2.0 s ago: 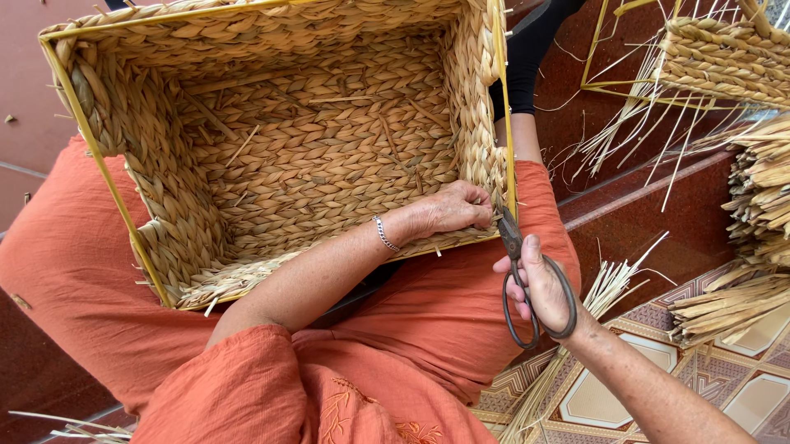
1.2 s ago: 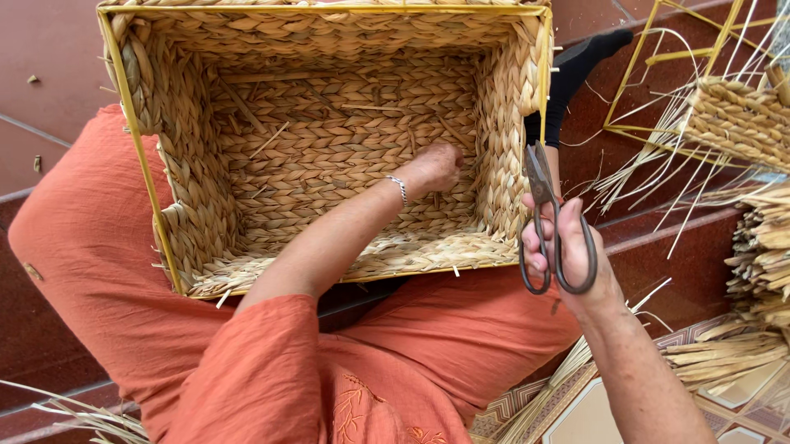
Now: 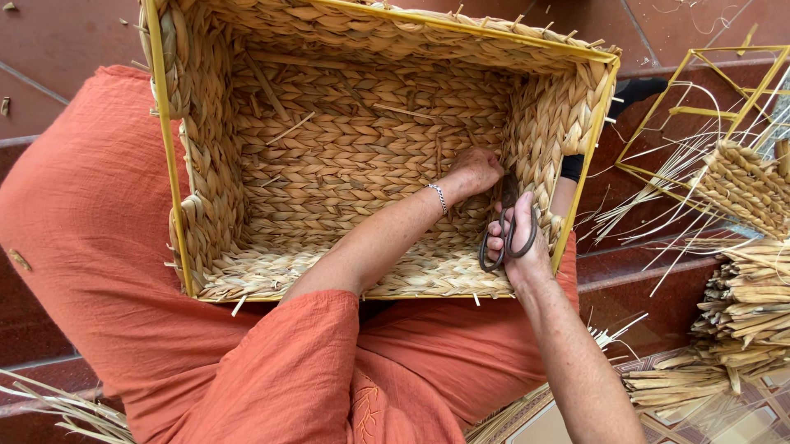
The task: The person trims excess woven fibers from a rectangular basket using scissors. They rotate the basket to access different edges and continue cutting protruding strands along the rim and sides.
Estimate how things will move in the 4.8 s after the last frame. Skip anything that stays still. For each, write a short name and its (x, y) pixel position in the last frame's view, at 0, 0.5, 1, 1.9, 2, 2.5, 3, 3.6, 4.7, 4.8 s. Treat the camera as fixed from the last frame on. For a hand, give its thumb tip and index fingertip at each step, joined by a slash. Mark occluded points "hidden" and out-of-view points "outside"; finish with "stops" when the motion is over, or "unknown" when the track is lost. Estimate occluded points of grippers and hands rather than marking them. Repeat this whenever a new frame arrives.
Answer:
large rectangular woven basket: (370, 150) (355, 150) (354, 152) (353, 146) (354, 146) (347, 140) (334, 138) (331, 140) stops
dark metal scissors: (509, 222) (495, 218) (517, 212) (493, 187) (489, 187) (497, 189) (499, 173) (495, 168) (496, 142) (497, 141)
left hand: (500, 169)/(496, 170) (487, 173)/(482, 174) (454, 179)/(456, 176) (462, 197)/(457, 196) (463, 195)/(458, 195) (455, 184)/(459, 184) (511, 78)/(492, 85) (501, 87)/(487, 92) (496, 73)/(498, 75) (495, 73)/(498, 78)
right hand: (531, 192)/(500, 212) (510, 187)/(484, 205) (534, 187)/(489, 205) (508, 194)/(505, 179) (505, 195)/(508, 183) (502, 206)/(507, 172) (514, 148)/(485, 160) (505, 135)/(484, 154) (510, 109)/(487, 139) (507, 107)/(486, 138)

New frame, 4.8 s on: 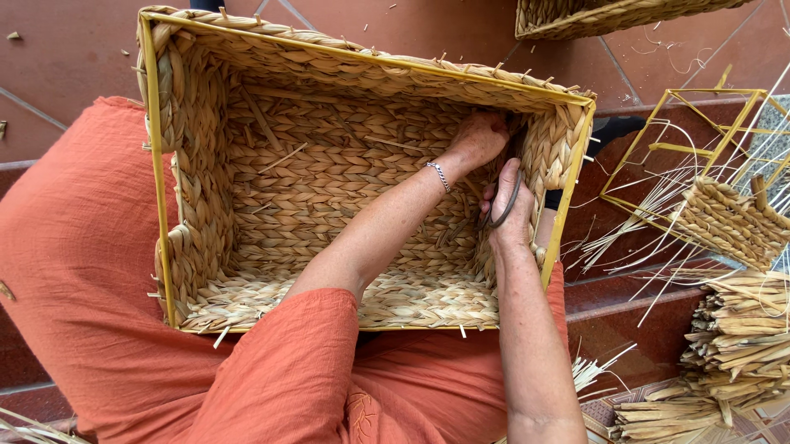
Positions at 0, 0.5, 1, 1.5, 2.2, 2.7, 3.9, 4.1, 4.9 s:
large rectangular woven basket: (358, 183) (361, 179) (346, 176) (337, 182) (348, 192) stops
dark metal scissors: (506, 187) (555, 231) (599, 278) (546, 252) (488, 195) (486, 186) stops
left hand: (506, 128)/(508, 130) (439, 154)/(445, 148) (445, 212)/(463, 199) (490, 146)/(491, 149) (482, 143)/(485, 135) (479, 150)/(484, 142) (480, 143)/(487, 141) (483, 140)/(488, 137) (486, 132)/(490, 140)
right hand: (516, 160)/(497, 183) (582, 222)/(529, 214) (629, 283)/(581, 251) (572, 245)/(523, 225) (496, 174)/(478, 189) (494, 163)/(477, 180) (502, 156)/(479, 177) (494, 156)/(480, 182) (500, 157)/(478, 176)

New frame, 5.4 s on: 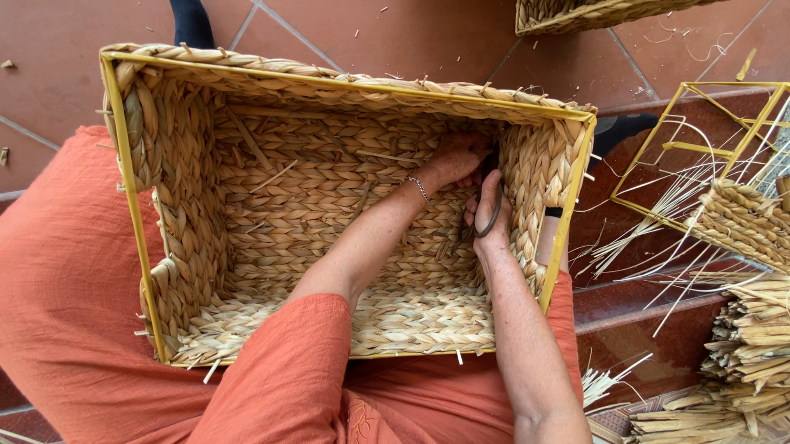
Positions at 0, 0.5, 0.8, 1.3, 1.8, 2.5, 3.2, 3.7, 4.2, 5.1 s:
large rectangular woven basket: (346, 207) (342, 209) (340, 209) (342, 211) (340, 212) (341, 211) (346, 204) (343, 192) (338, 186) (388, 203)
dark metal scissors: (486, 195) (481, 209) (484, 206) (486, 183) (486, 181) (487, 179) (623, 314) (605, 336) (603, 336) (604, 316)
left hand: (484, 144)/(491, 151) (498, 119)/(495, 115) (512, 116)/(500, 114) (507, 119)/(492, 119) (501, 121)/(492, 117) (489, 124)/(486, 112) (476, 201)/(496, 164) (436, 277)/(461, 261) (440, 214)/(464, 195) (166, 127)/(162, 109)
right hand: (500, 169)/(477, 189) (493, 183)/(473, 200) (496, 181)/(475, 198) (497, 158)/(477, 174) (497, 155)/(477, 172) (495, 148)/(480, 175) (659, 314)/(618, 281) (628, 337)/(598, 310) (622, 337)/(597, 308) (614, 272)/(603, 262)

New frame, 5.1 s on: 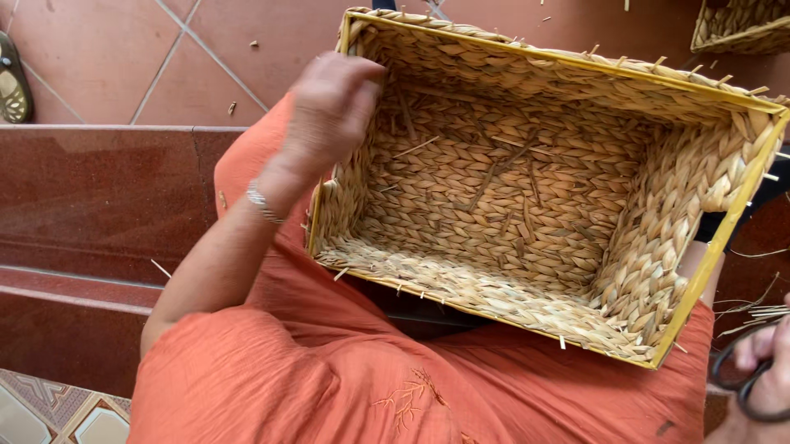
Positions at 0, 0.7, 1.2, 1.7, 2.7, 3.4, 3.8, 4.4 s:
large rectangular woven basket: (525, 185) (509, 187) (578, 141) (585, 143) (577, 127) (621, 132) (660, 25) (761, 29)
dark metal scissors: (755, 376) outside outside outside outside hidden hidden outside
left hand: (371, 92)/(374, 78) (348, 122)/(352, 133) (358, 86)/(364, 84) (341, 109)/(349, 80) outside/(379, 35) outside outside outside

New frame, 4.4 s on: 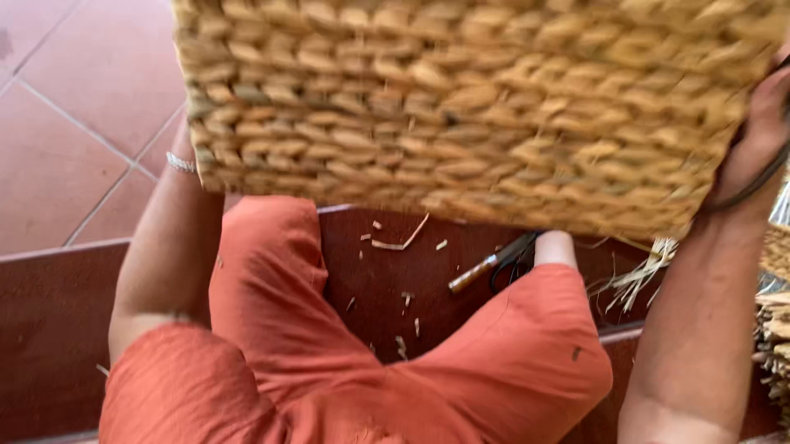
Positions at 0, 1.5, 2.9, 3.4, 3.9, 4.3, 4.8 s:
large rectangular woven basket: (475, 105) (439, 154) (447, 207) (454, 208) (475, 195) (453, 206) (448, 212)
dark metal scissors: (759, 166) (656, 201) (618, 296) (608, 264) (620, 248) (586, 297) (543, 297)
left hand: outside (263, 79)/(304, 79) (293, 246)/(274, 195) (291, 257)/(274, 202) (271, 248)/(274, 246) (446, 256)/(453, 241) (471, 222)/(469, 227)
right hand: (714, 87)/(728, 55) (620, 196)/(632, 168) (592, 279)/(616, 266) (576, 265)/(620, 245) (595, 265)/(624, 240) (558, 295)/(592, 261) (513, 307)/(551, 273)

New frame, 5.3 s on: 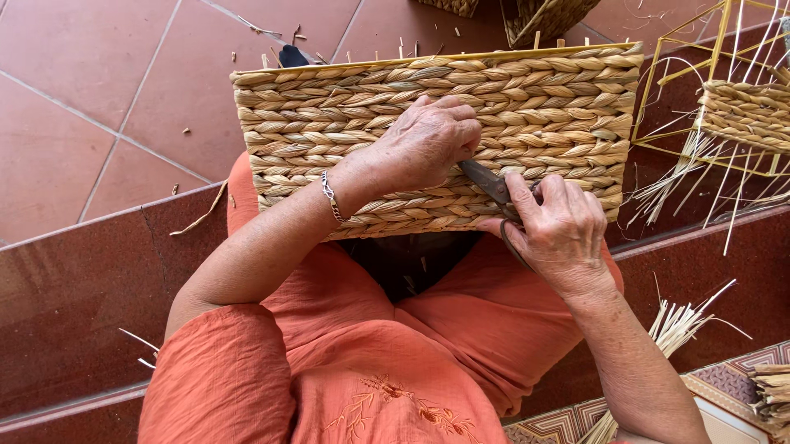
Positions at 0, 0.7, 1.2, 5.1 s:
large rectangular woven basket: (438, 141) (433, 143) (437, 145) (460, 142)
dark metal scissors: (504, 201) (501, 206) (505, 205) (643, 92)
left hand: (464, 153)/(458, 153) (468, 157)/(461, 155) (443, 115)/(437, 120) (279, 114)/(270, 97)
right hand: (482, 222)/(510, 173) (472, 235)/(505, 171) (483, 239)/(511, 174) (601, 119)/(644, 97)

